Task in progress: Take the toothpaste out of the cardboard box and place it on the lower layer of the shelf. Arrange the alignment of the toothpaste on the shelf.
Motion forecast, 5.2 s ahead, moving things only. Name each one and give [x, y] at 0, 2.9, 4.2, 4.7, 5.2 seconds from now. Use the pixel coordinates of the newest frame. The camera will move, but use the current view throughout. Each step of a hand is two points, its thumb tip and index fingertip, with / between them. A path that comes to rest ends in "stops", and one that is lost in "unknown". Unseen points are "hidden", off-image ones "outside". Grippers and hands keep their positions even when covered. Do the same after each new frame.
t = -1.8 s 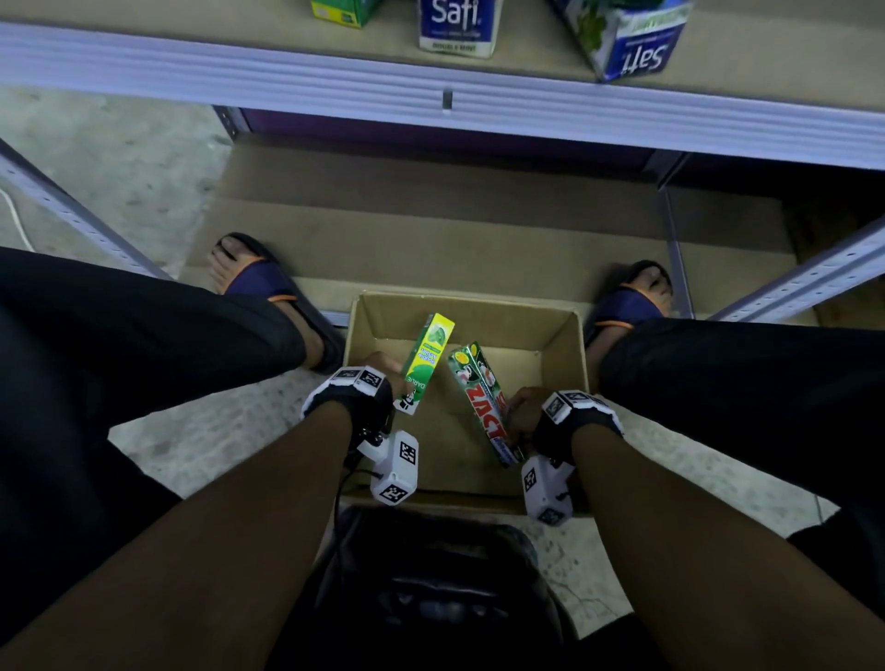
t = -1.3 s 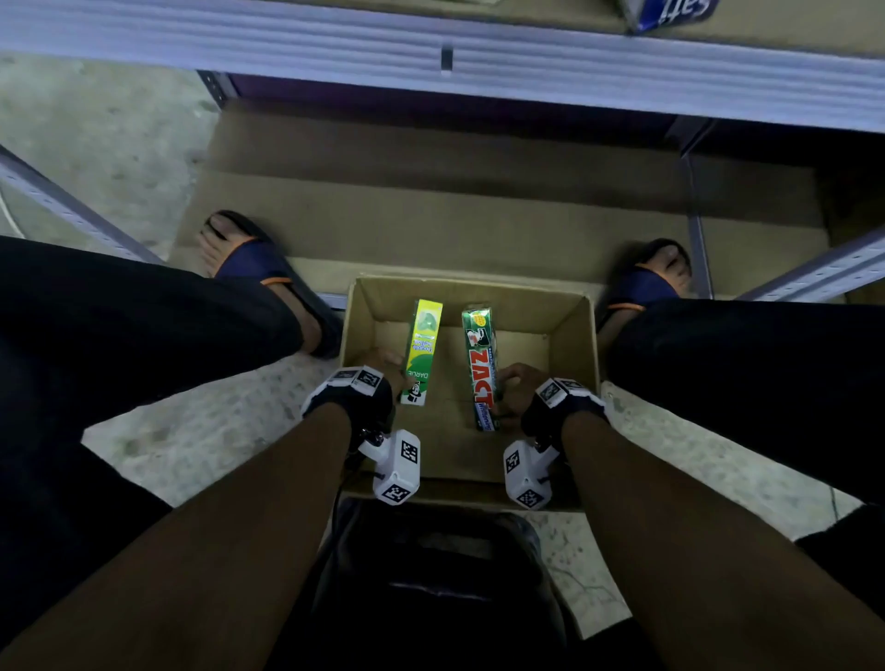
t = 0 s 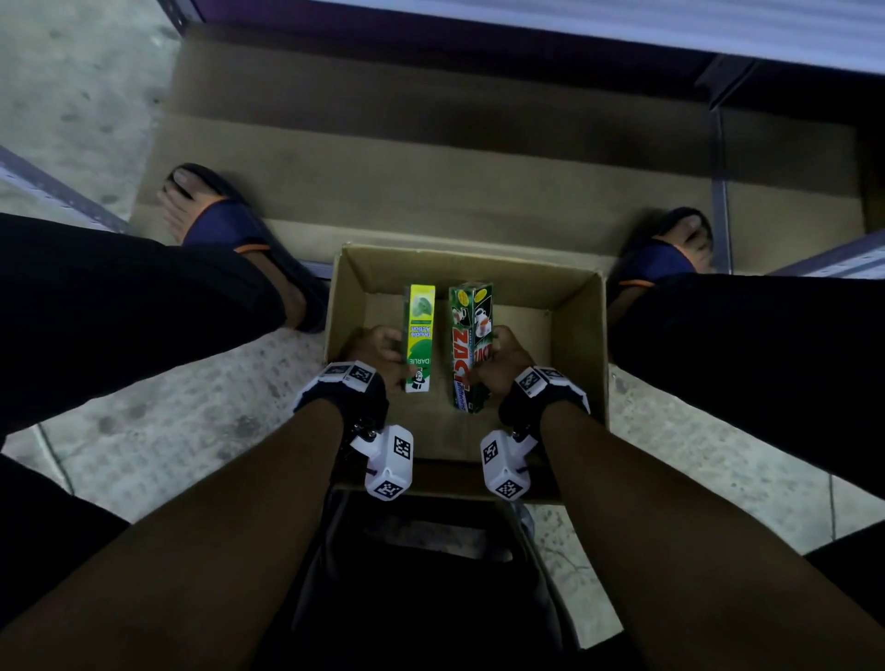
green and yellow Darlie toothpaste box: [419, 338] outside hidden hidden hidden
left hand: [405, 361]/[405, 344] outside unknown

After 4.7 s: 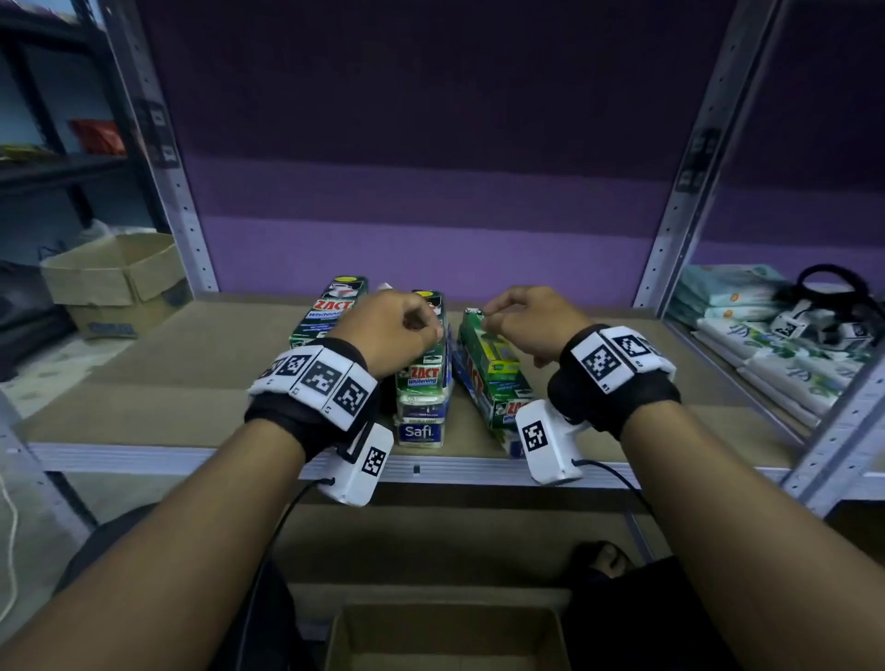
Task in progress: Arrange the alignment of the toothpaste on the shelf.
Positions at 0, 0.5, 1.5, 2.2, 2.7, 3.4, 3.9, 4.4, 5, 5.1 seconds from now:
green and yellow Darlie toothpaste box: [491, 349] [488, 350] [355, 304] [336, 303] stops
green Zact toothpaste box: [498, 390] [498, 390] [498, 390] [498, 390] [498, 390] [504, 380] [519, 371] [556, 365] [577, 365] [585, 361]
green Zact toothpaste box: [425, 354] [425, 354] [425, 354] [425, 354] [425, 354] [425, 354] [425, 349] [434, 352] [444, 356] [460, 352]
left hand: [439, 326]/[438, 332] [432, 326]/[434, 331] [300, 311]/[305, 314] [300, 302]/[308, 303] [403, 292]/[399, 292] [443, 334]/[433, 329] [396, 355]/[453, 336] [404, 360]/[463, 343] [425, 350]/[471, 341] [436, 353]/[477, 337]
right hand: [487, 320]/[485, 317] [475, 337]/[477, 324] [344, 282]/[336, 282] [351, 297]/[344, 296] [480, 304]/[474, 305] [469, 357]/[486, 347] [492, 359]/[495, 339] [532, 356]/[533, 333] [548, 352]/[552, 328] [554, 349]/[558, 327]

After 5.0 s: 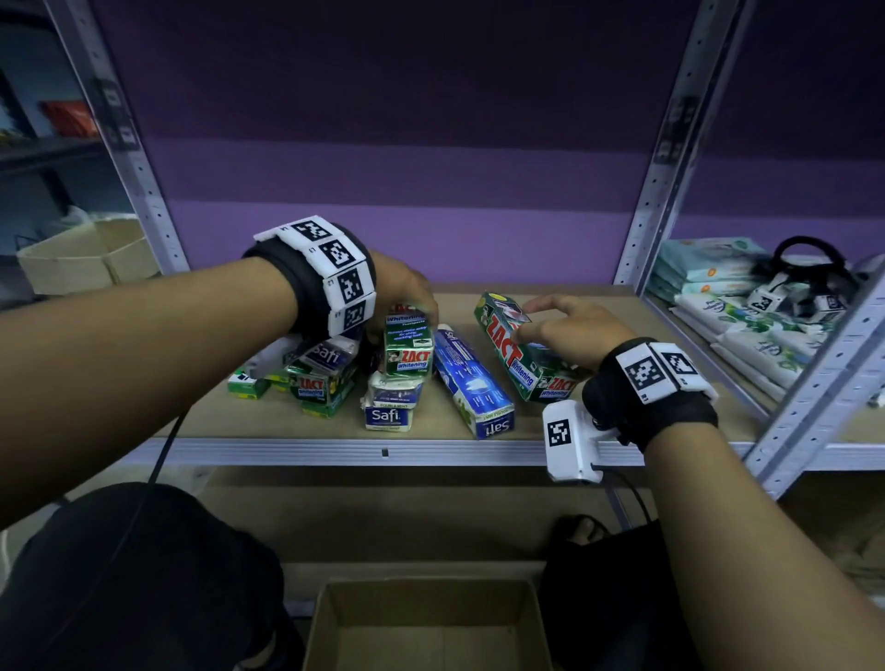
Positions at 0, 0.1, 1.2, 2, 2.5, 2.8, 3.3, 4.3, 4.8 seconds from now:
green Zact toothpaste box: [523, 347] [529, 343] [660, 327] [640, 335] [635, 337] [621, 328] [557, 328] [536, 349] [522, 343]
green Zact toothpaste box: [408, 340] [423, 336] [580, 377] [555, 380] [555, 380] [563, 381] [540, 380] [536, 383] [529, 375]
blue Safi toothpaste box: [472, 380] [472, 380] [472, 380] [453, 404] [440, 400] stops
left hand: [389, 334]/[437, 324] [400, 337]/[443, 320] [576, 386]/[561, 356] [490, 404]/[452, 377] [482, 370]/[497, 336] [503, 376]/[514, 349] [492, 383]/[493, 356] [486, 382]/[480, 348] [481, 362]/[463, 351]
right hand: [513, 333]/[519, 308] [519, 330]/[524, 308] [642, 322]/[656, 295] [617, 329]/[630, 304] [617, 337]/[625, 304] [614, 344]/[609, 307] [558, 348]/[546, 308] [541, 393]/[525, 348] [545, 382]/[518, 344]

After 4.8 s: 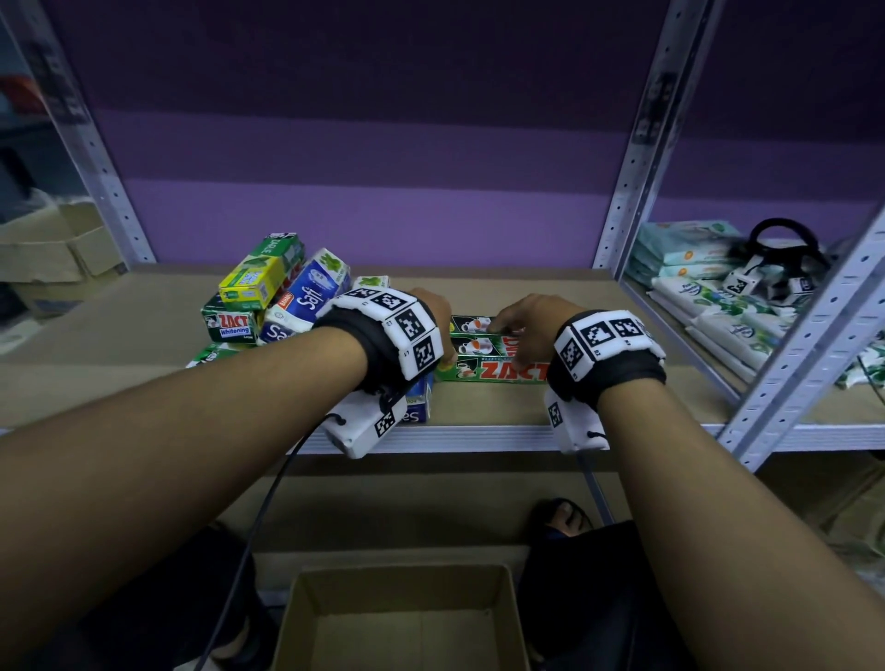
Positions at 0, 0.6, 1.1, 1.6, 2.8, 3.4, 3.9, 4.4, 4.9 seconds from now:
green Zact toothpaste box: [236, 317] [236, 317] [236, 317] [236, 317] [236, 317] [236, 317] [236, 317] [237, 284] [265, 208]
green and yellow Darlie toothpaste box: [261, 268] [261, 268] [261, 268] hidden [207, 286] [206, 348] [212, 329] stops
green Zact toothpaste box: [487, 325] [478, 298] [472, 291] [404, 280] stops
green Zact toothpaste box: [495, 358] [484, 327] [478, 318] [398, 305] stops
left hand: [452, 347]/[433, 335] [455, 331]/[418, 324] [450, 319]/[422, 320] [347, 269]/[345, 264] [213, 290]/[207, 271] [222, 325]/[225, 311] [242, 256]/[231, 266] [282, 282]/[249, 290] [280, 236]/[257, 200]
right hand: [517, 366]/[491, 329] [513, 337]/[485, 306] [510, 320]/[483, 298] [445, 288]/[430, 272] [332, 302]/[328, 288] [324, 308]/[316, 292] [329, 304]/[320, 289] [339, 299]/[328, 287] [350, 279]/[340, 267]

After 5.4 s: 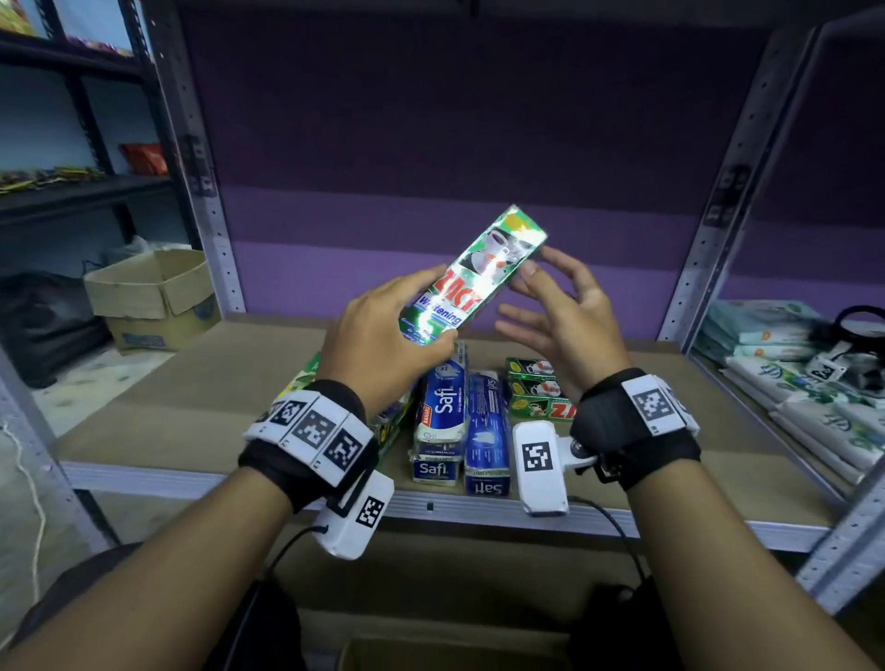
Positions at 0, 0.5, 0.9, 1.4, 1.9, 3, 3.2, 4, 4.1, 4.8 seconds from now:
green Zact toothpaste box: [473, 274] [499, 301] [483, 323] [504, 309] [588, 373] [594, 394] stops
left hand: [455, 335]/[444, 266] [460, 318]/[453, 278] [467, 303]/[461, 268] [473, 285]/[453, 281] [526, 356]/[504, 342] [524, 419]/[500, 441] [523, 418]/[503, 439] [475, 368]/[480, 367] [449, 355]/[455, 351] [331, 374]/[335, 370]
right hand: [522, 265]/[535, 253] [525, 288]/[553, 245] [505, 307]/[516, 255] [502, 365]/[524, 308] [605, 405]/[593, 354] [610, 443]/[579, 413] [606, 434]/[577, 407] [544, 387]/[530, 373] [525, 369]/[513, 362] [375, 353]/[381, 331]

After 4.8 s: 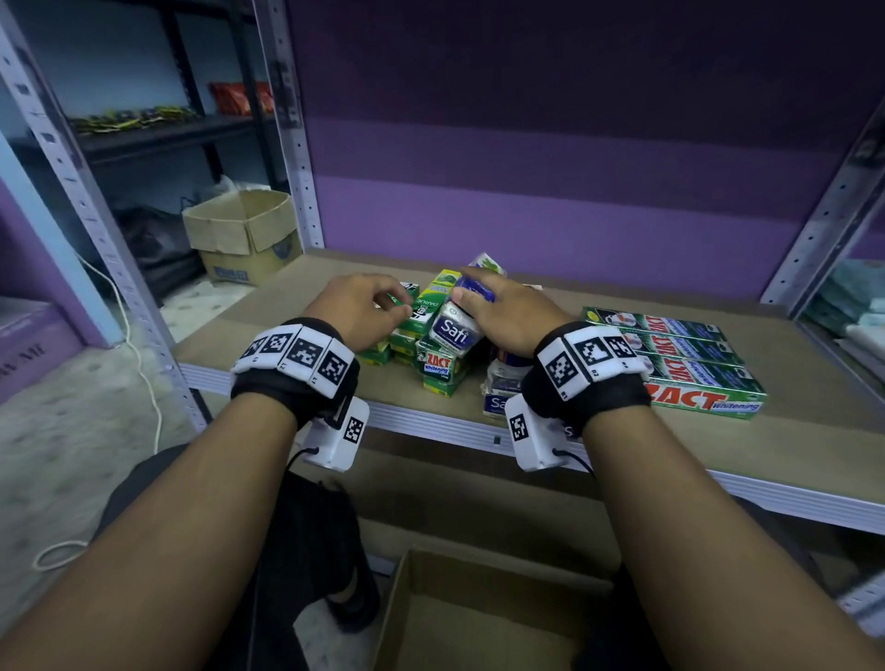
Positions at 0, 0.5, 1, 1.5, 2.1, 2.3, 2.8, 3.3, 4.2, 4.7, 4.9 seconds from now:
blue and white Safi toothpaste box: [466, 304] [477, 310] [552, 313] [594, 354] [574, 356] [583, 362] stops
green Zact toothpaste box: [441, 360] [441, 360] [467, 327] [475, 320] [473, 312] [484, 282] [557, 269] [595, 238] [534, 229] [643, 259] [701, 298]
left hand: [410, 305]/[414, 302] [424, 321]/[421, 310] [476, 340]/[462, 326] [484, 348]/[460, 306] [481, 326]/[446, 299] [476, 307]/[446, 270] [516, 304]/[505, 243] [535, 289]/[528, 230] [493, 186]/[476, 183] [575, 247]/[532, 218] [634, 300]/[601, 245]
right hand: [455, 287]/[461, 267] [459, 301]/[460, 291] [541, 299]/[537, 287] [564, 336]/[562, 327] [551, 331]/[581, 311] [575, 296]/[590, 294] [621, 258]/[615, 267] [626, 240]/[646, 208] [590, 278]/[578, 264] [681, 322]/[707, 256] [741, 344]/[756, 278]

